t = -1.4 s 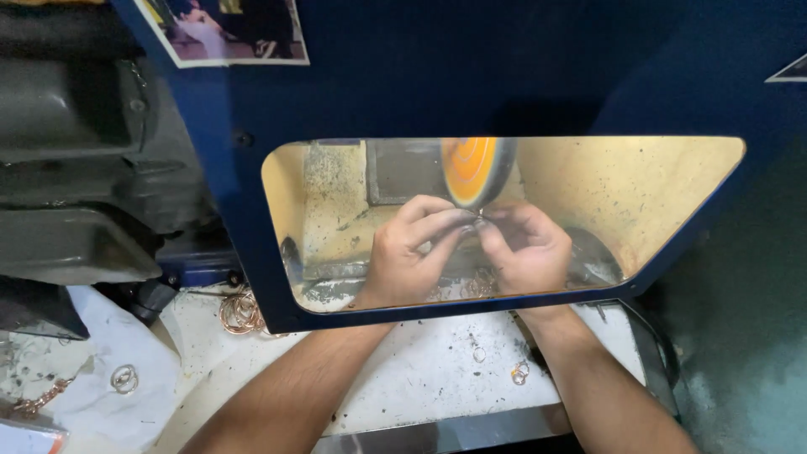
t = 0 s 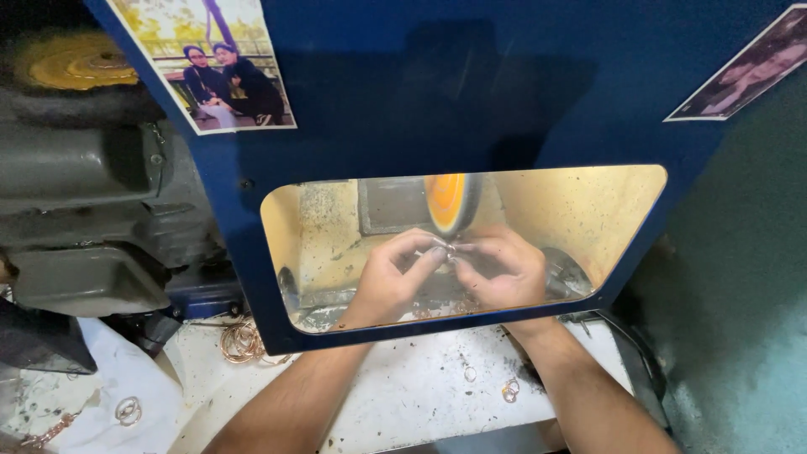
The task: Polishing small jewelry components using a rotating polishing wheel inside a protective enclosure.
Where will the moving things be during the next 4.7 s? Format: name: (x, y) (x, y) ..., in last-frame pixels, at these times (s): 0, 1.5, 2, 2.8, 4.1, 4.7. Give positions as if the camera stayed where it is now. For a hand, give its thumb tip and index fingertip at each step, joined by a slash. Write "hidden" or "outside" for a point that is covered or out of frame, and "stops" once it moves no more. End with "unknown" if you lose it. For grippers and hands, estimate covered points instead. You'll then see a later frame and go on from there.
small rose-gold ring: (512, 386) (512, 386) (512, 386) (512, 386) (514, 374) (451, 247)
left hand: (445, 250)/(450, 248) (448, 251)/(453, 242) (443, 247)/(447, 236) (395, 215)/(416, 236) (421, 229)/(425, 250) (444, 255)/(448, 246)
right hand: (450, 254)/(461, 247) (455, 243)/(464, 238) (451, 240)/(462, 231) (480, 306)/(488, 297) (518, 380)/(519, 370) (443, 256)/(452, 241)

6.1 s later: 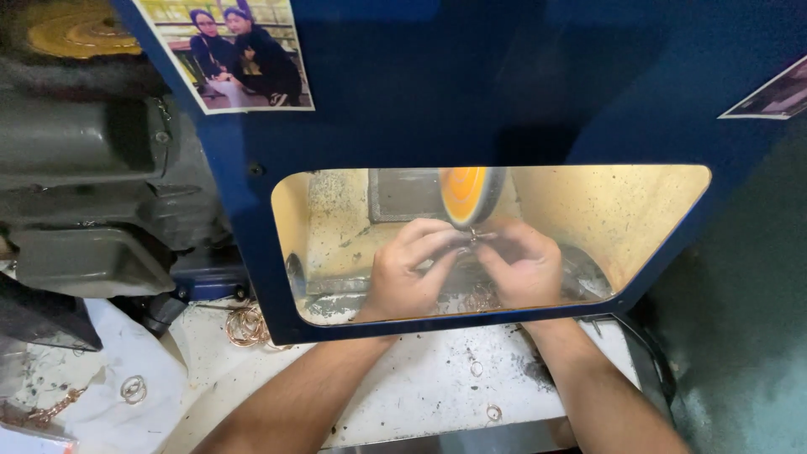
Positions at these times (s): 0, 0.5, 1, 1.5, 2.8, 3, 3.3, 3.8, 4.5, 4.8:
small rose-gold ring: (494, 412) (494, 412) (494, 412) (494, 412) (494, 412) (494, 412) (494, 412) (494, 412) (504, 409) (513, 345)
left hand: (463, 246)/(469, 237) (460, 239)/(466, 230) (463, 248)/(462, 246) (463, 243)/(463, 238) (458, 237)/(459, 229) (462, 238)/(463, 230) (460, 237)/(461, 231) (435, 216)/(441, 218) (446, 232)/(447, 241) (469, 265)/(465, 263)
right hand: (468, 242)/(482, 234) (461, 237)/(473, 223) (460, 251)/(481, 235) (463, 241)/(475, 239) (461, 235)/(472, 226) (467, 237)/(479, 226) (463, 235)/(474, 226) (518, 303)/(526, 307) (497, 417)/(497, 403) (502, 345)/(506, 336)

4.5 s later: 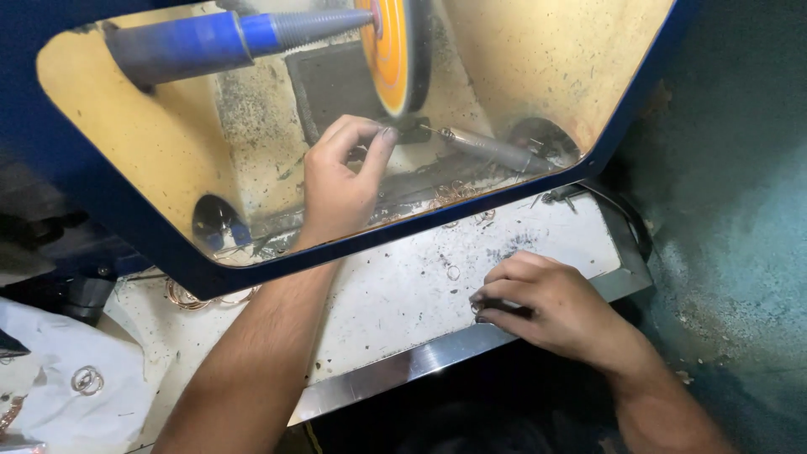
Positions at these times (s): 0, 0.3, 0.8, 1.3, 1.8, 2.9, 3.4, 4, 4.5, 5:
small rose-gold ring: (478, 306) (476, 231) (406, 143) (410, 126) (407, 122) (409, 133) (406, 134) (406, 121) stops
left hand: (388, 130)/(392, 142) (422, 163)/(418, 163) (404, 150)/(406, 140) (405, 139)/(406, 128) (398, 127)/(403, 116) (400, 137)/(402, 131) (399, 135)/(405, 130) (398, 125)/(405, 119) stops
right hand: (482, 314)/(480, 301) (476, 243)/(478, 233) (404, 168)/(413, 143) (414, 139)/(419, 116) (408, 131)/(420, 123) (401, 161)/(411, 142) (403, 142)/(412, 134) (411, 120)/(416, 113) (408, 122)/(416, 118) (410, 117)/(414, 109)

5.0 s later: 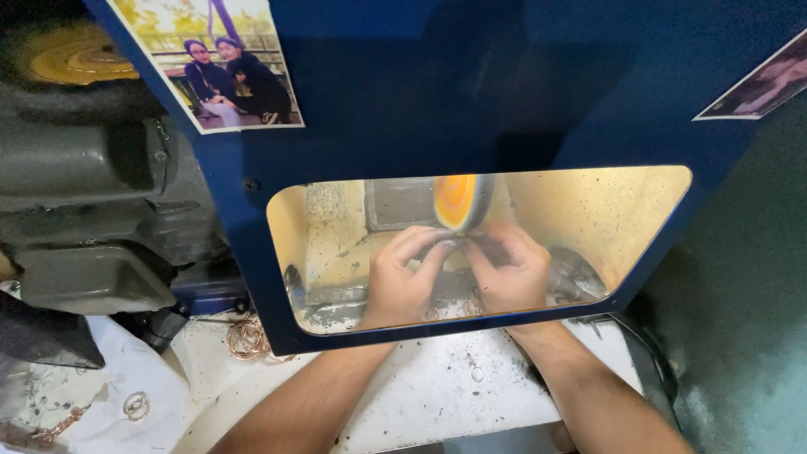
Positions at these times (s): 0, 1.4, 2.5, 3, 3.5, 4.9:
thin silvery ring: (477, 373) (477, 373) (477, 373) (473, 378) hidden (456, 237)
left hand: (450, 240)/(455, 235) (455, 243)/(461, 237) (440, 229)/(442, 234) (433, 231)/(435, 236) (451, 246)/(449, 246) (451, 241)/(455, 233)
right hand: (462, 234)/(467, 230) (462, 239)/(468, 236) (517, 319)/(519, 310) (472, 398)/(472, 370) (520, 317)/(521, 299) (455, 237)/(463, 228)

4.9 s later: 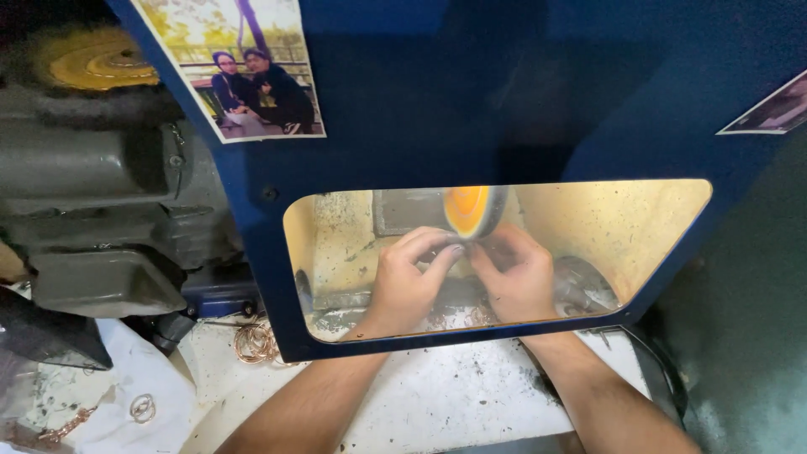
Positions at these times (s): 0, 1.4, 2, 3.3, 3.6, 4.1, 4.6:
thin silvery ring: (465, 245) (473, 256) (473, 248) (474, 262) (464, 249) (457, 239) (464, 250)
right hand: (464, 245)/(472, 236) (468, 261)/(481, 257) (468, 244)/(480, 243) (472, 276)/(476, 263) (455, 253)/(457, 248) (452, 247)/(455, 237) (450, 251)/(470, 255)

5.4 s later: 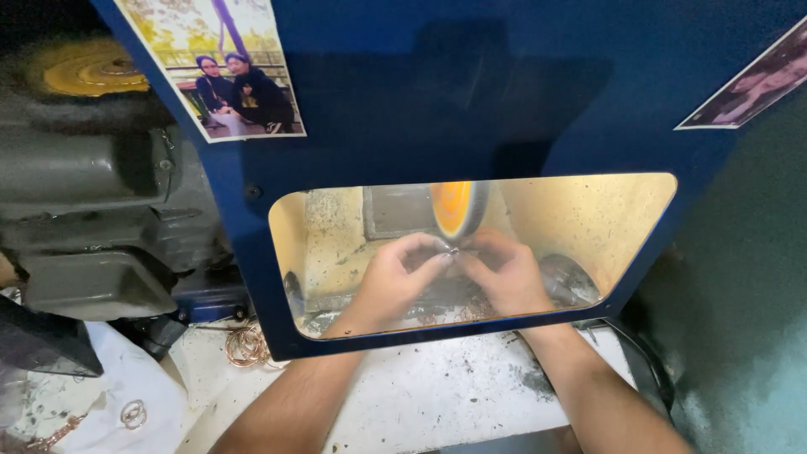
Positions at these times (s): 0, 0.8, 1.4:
right hand: (451, 255)/(456, 246) (450, 253)/(451, 244) (463, 241)/(462, 241)

